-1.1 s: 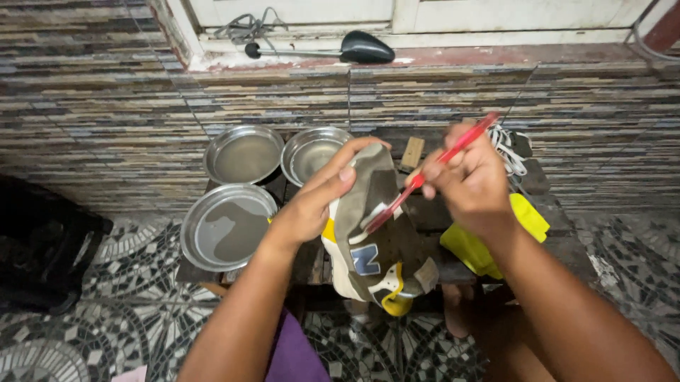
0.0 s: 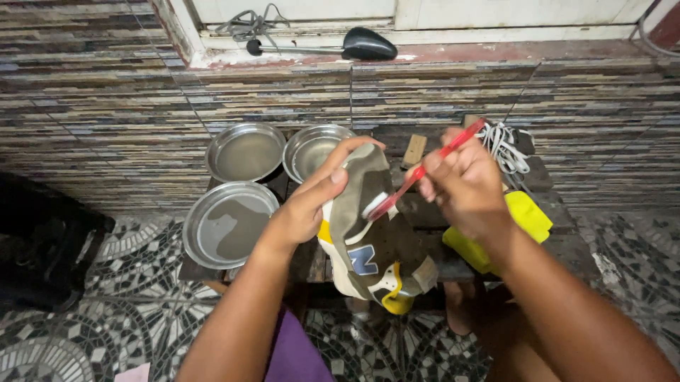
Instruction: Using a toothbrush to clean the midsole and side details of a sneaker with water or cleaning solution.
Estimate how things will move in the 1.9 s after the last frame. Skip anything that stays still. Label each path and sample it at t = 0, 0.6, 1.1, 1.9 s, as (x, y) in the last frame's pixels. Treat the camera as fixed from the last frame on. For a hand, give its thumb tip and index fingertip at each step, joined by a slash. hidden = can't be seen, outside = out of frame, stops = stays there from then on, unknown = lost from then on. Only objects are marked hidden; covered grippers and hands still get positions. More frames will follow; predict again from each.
olive, white and yellow sneaker: (372, 231) (341, 236) (346, 232) (359, 218)
red toothbrush: (423, 171) (456, 159) (368, 166) (401, 187)
left hand: (340, 165)/(373, 134) (293, 191)/(348, 151) (294, 187)/(348, 152) (320, 171)/(356, 139)
right hand: (431, 157)/(449, 144) (433, 164)/(431, 158) (375, 198)/(367, 192) (480, 236)/(455, 210)

